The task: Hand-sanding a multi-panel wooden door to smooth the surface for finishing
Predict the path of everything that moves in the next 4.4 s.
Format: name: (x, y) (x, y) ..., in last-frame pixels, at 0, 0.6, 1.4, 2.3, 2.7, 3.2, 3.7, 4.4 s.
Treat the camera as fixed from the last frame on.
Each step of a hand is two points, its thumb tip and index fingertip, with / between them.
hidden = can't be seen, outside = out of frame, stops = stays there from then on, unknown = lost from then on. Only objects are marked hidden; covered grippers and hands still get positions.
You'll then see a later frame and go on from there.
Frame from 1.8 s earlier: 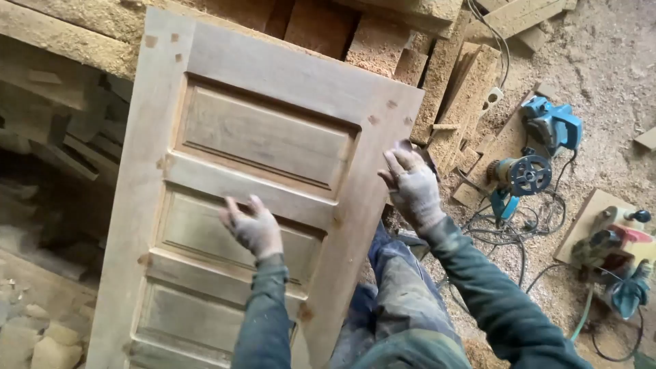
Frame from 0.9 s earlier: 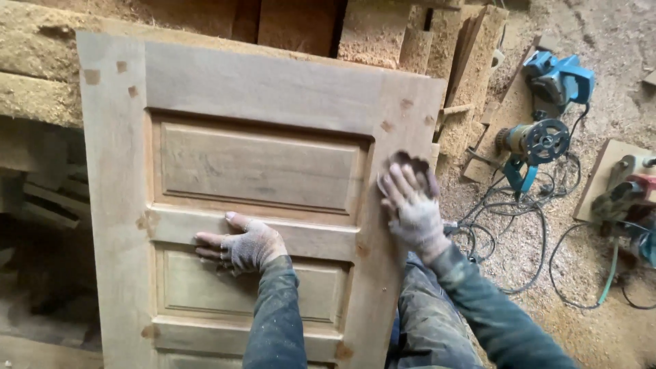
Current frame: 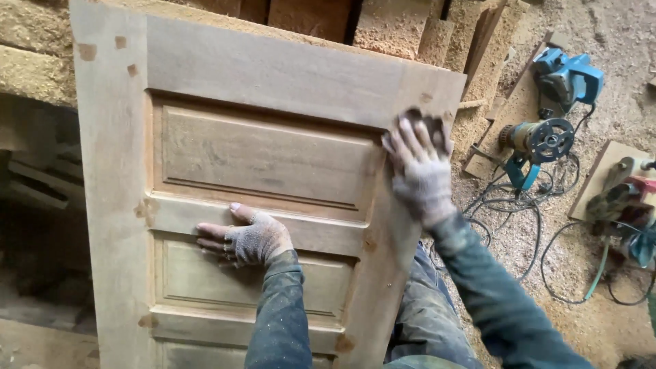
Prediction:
folded reddish-brown sandpaper: (418, 131) (419, 144) (426, 133) (446, 71) (451, 87) (448, 122) (445, 72) (441, 73)
right hand: (391, 153)/(391, 131) (391, 170)/(393, 146) (398, 157)/(399, 134) (418, 93)/(420, 69) (423, 112)/(425, 83) (424, 144)/(423, 124) (409, 95)/(416, 71) (406, 98)/(413, 72)

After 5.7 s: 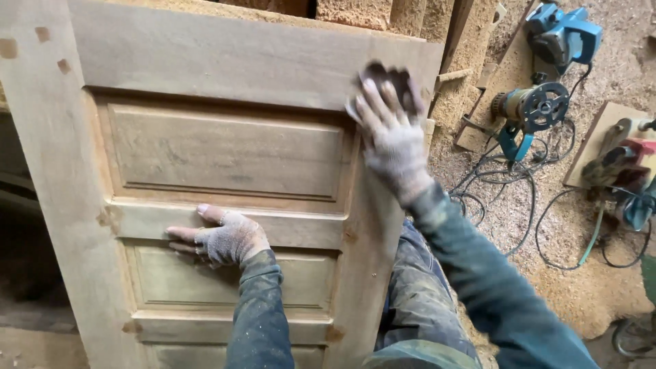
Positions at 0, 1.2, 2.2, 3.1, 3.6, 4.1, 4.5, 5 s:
folded reddish-brown sandpaper: (387, 88) (397, 117) (421, 46) (430, 75) (416, 45) (407, 100) (400, 110) (381, 162)
right hand: (359, 122)/(354, 95) (368, 150)/(369, 123) (386, 78)/(389, 49) (401, 108)/(398, 80) (381, 81)/(386, 50) (376, 131)/(377, 104) (374, 141)/(372, 112) (360, 190)/(354, 170)

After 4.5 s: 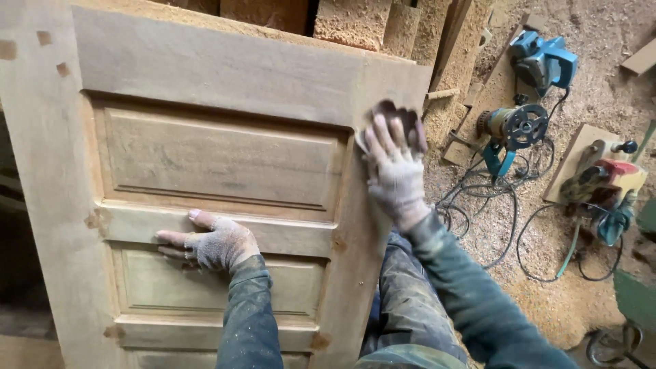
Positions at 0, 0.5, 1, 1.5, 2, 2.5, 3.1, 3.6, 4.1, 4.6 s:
folded reddish-brown sandpaper: (393, 126) (373, 174) (435, 144) (428, 114) (431, 119) (432, 121) (425, 132) (419, 153) (436, 170) (417, 181)
left hand: (190, 214)/(155, 238) (190, 214)/(155, 237) (193, 217)/(160, 239) (193, 214)/(160, 235) (194, 214)/(159, 235) (193, 215)/(159, 237) (193, 214)/(159, 235) (192, 211)/(157, 235) (234, 196)/(176, 208) (436, 184)/(418, 158)
right hand: (366, 154)/(366, 127) (352, 200)/(347, 181) (406, 148)/(407, 130) (399, 132)/(405, 108) (399, 138)/(408, 113) (401, 138)/(408, 115) (393, 155)/(398, 129) (394, 176)/(395, 151) (449, 157)/(434, 163) (417, 170)/(415, 184)

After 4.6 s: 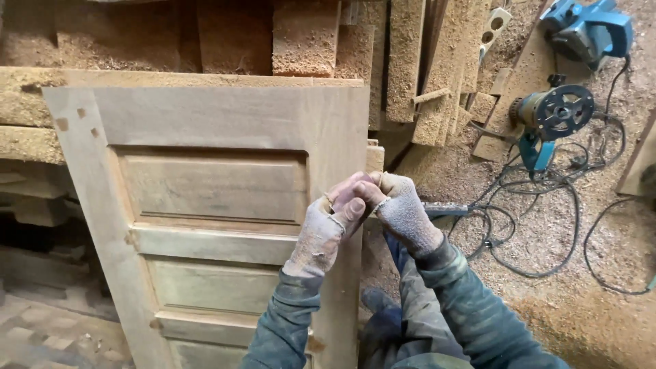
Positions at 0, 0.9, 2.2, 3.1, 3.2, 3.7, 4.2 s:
folded reddish-brown sandpaper: (355, 194) (338, 130) (336, 134) (340, 162) (336, 144) (315, 98) (318, 144)
left hand: (364, 197)/(357, 172) (362, 146)/(362, 126) (362, 153)/(357, 131) (364, 184)/(361, 160) (360, 162)/(356, 138) (342, 118)/(334, 94) (342, 157)/(336, 135)
right hand: (354, 184)/(359, 196) (348, 210)/(368, 182) (351, 211)/(368, 183) (349, 210)/(369, 185) (350, 209)/(369, 182) (345, 210)/(368, 183) (344, 210)/(368, 183)

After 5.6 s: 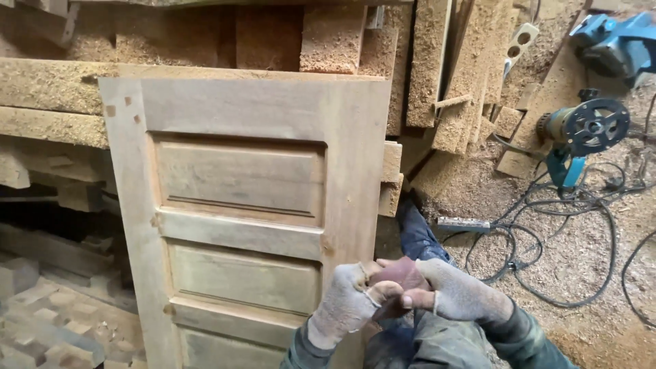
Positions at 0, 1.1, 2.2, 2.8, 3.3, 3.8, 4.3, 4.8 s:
folded reddish-brown sandpaper: (398, 279) (375, 183) (356, 194) (352, 65) (123, 72) (212, 66) (378, 90) (419, 56)
left hand: (400, 287)/(398, 269) (187, 166)/(159, 173) (185, 175)/(163, 184) (137, 212)/(127, 229) (144, 211)/(124, 229) (139, 211)/(120, 226) (115, 225)/(107, 240) (117, 231)/(128, 237)
right hand: (400, 299)/(420, 297) (366, 215)/(350, 189) (359, 237)/(330, 196) (339, 91)/(341, 68) (119, 91)/(118, 77) (207, 85)/(197, 63) (375, 111)/(373, 81) (406, 68)/(421, 60)

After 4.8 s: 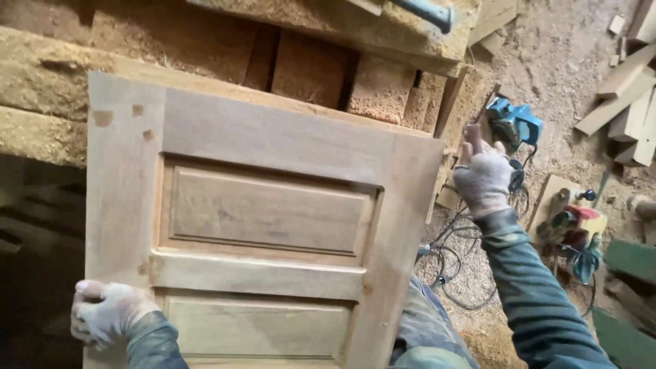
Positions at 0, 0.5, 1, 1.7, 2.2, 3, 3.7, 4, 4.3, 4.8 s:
folded reddish-brown sandpaper: (473, 136) (475, 159) (187, 108) (150, 127) (97, 82) (139, 128) (118, 145) (101, 112) (91, 80) (160, 137)
left hand: (79, 285)/(84, 291) (77, 277)/(82, 285) (76, 281)/(64, 291) (62, 282)/(47, 293) (63, 285)/(53, 295) (57, 285)/(43, 296) (69, 285)/(58, 294) (63, 285)/(51, 295) (67, 284)/(55, 293) (60, 287)/(47, 297)
right hand: (465, 144)/(468, 138) (464, 172)/(472, 177) (192, 144)/(173, 126) (165, 160)/(134, 140) (113, 122)/(83, 94) (173, 176)/(120, 142) (139, 179)/(105, 160) (127, 156)/(84, 126) (108, 118)/(74, 94) (181, 174)/(145, 152)

